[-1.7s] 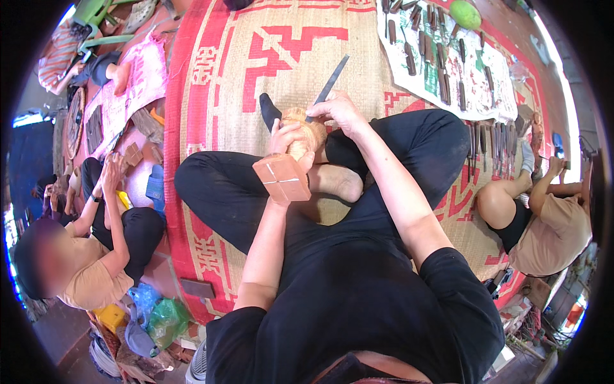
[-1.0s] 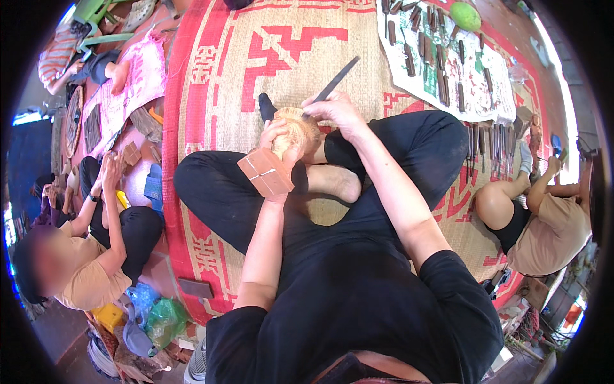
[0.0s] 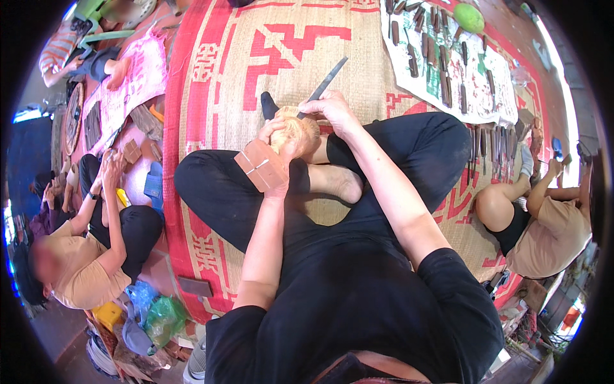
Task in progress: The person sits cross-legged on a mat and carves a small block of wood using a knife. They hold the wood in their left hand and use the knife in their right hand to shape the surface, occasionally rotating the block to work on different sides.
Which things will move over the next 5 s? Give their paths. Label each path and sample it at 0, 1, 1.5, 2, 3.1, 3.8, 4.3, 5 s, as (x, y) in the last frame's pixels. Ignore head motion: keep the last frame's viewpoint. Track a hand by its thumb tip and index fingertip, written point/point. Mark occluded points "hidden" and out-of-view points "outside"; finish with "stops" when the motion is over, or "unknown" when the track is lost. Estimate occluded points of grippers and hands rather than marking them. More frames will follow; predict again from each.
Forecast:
long flat steel carving knife: (323, 86) (340, 88) (336, 93) (351, 88) (340, 78) (351, 83) (345, 82) (320, 88)
left hand: (294, 141)/(283, 125) (296, 138)/(284, 122) (295, 138)/(283, 122) (291, 139)/(280, 125) (295, 141)/(282, 124) (307, 145)/(281, 120) stops
right hand: (304, 106)/(305, 106) (317, 102)/(316, 104) (315, 110)/(315, 111) (325, 98)/(324, 98) (316, 93)/(317, 95) (329, 95)/(327, 96) (320, 100)/(324, 99) (300, 110)/(302, 108)

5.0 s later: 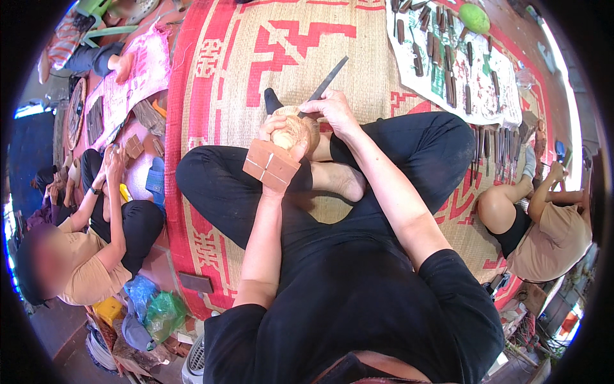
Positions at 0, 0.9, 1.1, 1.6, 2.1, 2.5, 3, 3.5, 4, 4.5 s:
long flat steel carving knife: (324, 85) (320, 80) (339, 73) (334, 72) (332, 72) (318, 80) (324, 73) (331, 70) (322, 74) (333, 74)
left hand: (307, 143)/(286, 123) (308, 144)/(289, 125) (309, 145)/(291, 125) (311, 146)/(292, 127) (311, 146)/(294, 129) (313, 146)/(295, 128) (315, 148)/(297, 130) (316, 149)/(298, 130) (314, 147)/(296, 129) (305, 142)/(284, 123)
right hand: (304, 107)/(306, 105) (305, 99)/(307, 98) (317, 90)/(319, 89) (313, 90)/(315, 88) (311, 88)/(313, 86) (302, 103)/(308, 100) (306, 94)/(308, 92) (312, 89)/(316, 87) (302, 94)/(308, 93) (313, 92)/(316, 91)

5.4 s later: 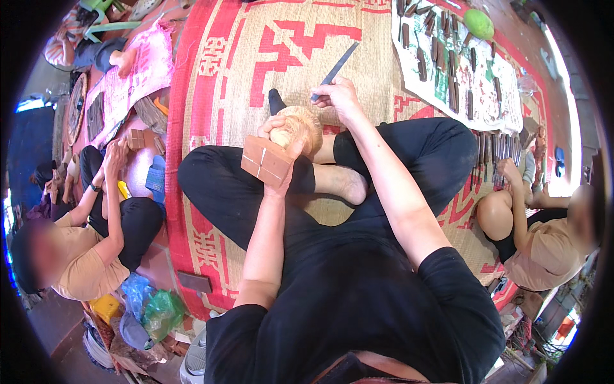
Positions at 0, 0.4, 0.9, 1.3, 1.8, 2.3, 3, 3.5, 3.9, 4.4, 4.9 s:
long flat steel carving knife: (335, 71) (323, 74) (323, 74) (318, 70) (326, 67) (325, 71) (331, 79) (344, 78) (347, 83) (345, 89) (334, 92)
right hand: (313, 89)/(315, 88) (305, 94)/(307, 93) (303, 93)/(306, 93) (301, 95)/(306, 94) (306, 88)/(310, 89) (307, 89)/(311, 89) (311, 97)/(313, 96) (319, 92)/(322, 92) (322, 95)/(325, 95) (321, 101)/(323, 101) (310, 108)/(316, 109)

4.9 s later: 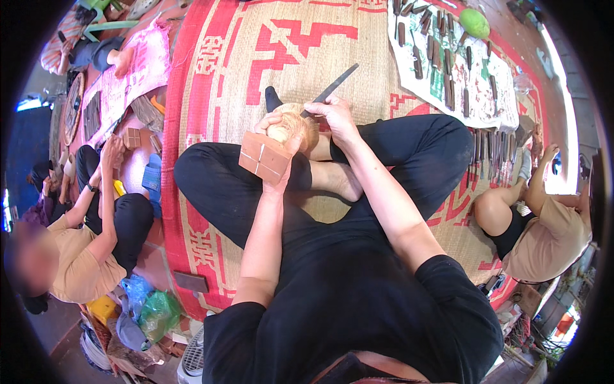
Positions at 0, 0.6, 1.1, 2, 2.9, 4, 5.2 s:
long flat steel carving knife: (331, 89) (332, 90) (337, 95) (340, 93) (337, 81) (342, 85) (344, 91)
right hand: (307, 105)/(313, 105) (309, 103)/(314, 104) (314, 109)/(317, 108) (318, 107)/(318, 106) (315, 96)/(317, 95) (317, 101)/(321, 99) (320, 101)/(323, 102)

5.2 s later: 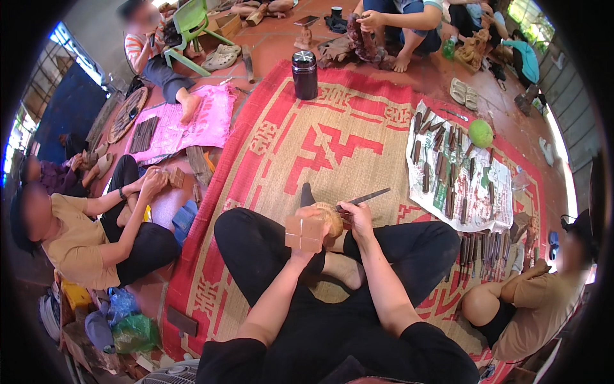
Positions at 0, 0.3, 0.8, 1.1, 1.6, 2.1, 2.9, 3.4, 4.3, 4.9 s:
left hand: (329, 225)/(319, 214) (334, 224)/(327, 215) (327, 223)/(319, 212) (327, 224)/(318, 213) (327, 228)/(318, 215) (326, 232)/(318, 219) (325, 232)/(318, 218) (326, 230)/(318, 217) (326, 230)/(318, 217) (316, 222)/(308, 210)

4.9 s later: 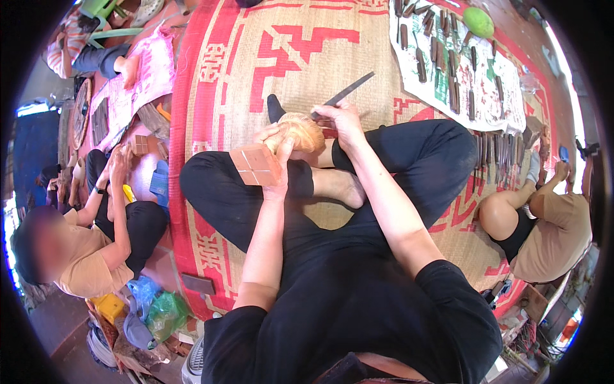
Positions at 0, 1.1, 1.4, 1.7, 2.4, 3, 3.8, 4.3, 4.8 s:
long flat steel carving knife: (342, 94) (328, 93) (345, 88) (331, 88) (336, 91) (334, 97) (342, 92) (343, 94) (347, 93)
left hand: (290, 141)/(276, 128) (287, 137)/(272, 127) (286, 137)/(273, 128) (287, 137)/(273, 127) (285, 136)/(271, 127) (282, 133)/(269, 125) stops

